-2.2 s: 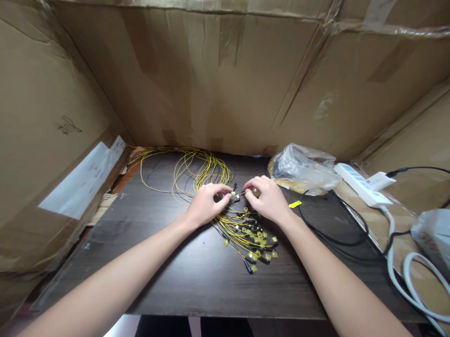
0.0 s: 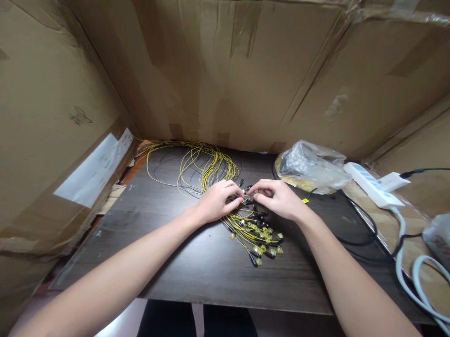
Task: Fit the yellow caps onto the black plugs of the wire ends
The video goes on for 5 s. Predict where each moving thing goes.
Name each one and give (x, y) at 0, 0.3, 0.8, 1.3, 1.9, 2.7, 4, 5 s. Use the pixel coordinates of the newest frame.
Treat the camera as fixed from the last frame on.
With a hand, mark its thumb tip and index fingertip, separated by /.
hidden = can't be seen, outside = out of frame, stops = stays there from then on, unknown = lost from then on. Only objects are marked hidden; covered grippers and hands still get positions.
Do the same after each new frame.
small translucent yellow cap: hidden hidden hidden hidden hidden (254, 189) (241, 191) (241, 188)
left hand: (242, 199)/(242, 199) (242, 199)/(242, 200) (240, 196)/(240, 196) (239, 193)/(240, 194) (240, 194)/(245, 188) (238, 194)/(242, 191) (236, 192)/(241, 189) (238, 190)/(242, 187)
right hand: (256, 195)/(249, 197) (256, 200)/(251, 201) (259, 194)/(269, 203) (248, 195)/(243, 193) (262, 181)/(258, 182) (257, 189)/(254, 191) (242, 187)/(240, 187) (243, 190)/(242, 187)

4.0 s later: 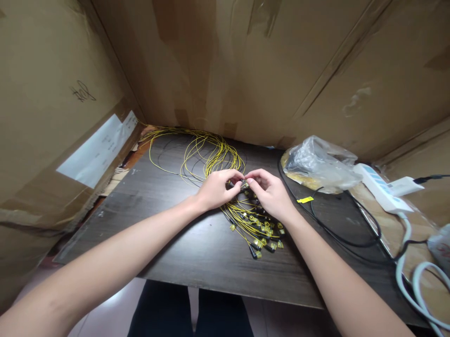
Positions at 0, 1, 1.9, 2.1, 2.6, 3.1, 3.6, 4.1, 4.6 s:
right hand: (247, 180)/(244, 180) (247, 182)/(246, 180) (245, 180)/(245, 178) (246, 180)/(245, 179) (245, 181)/(244, 180) (245, 181)/(243, 180) (247, 181)/(241, 175) (247, 181)/(245, 179) (248, 179)/(249, 190)

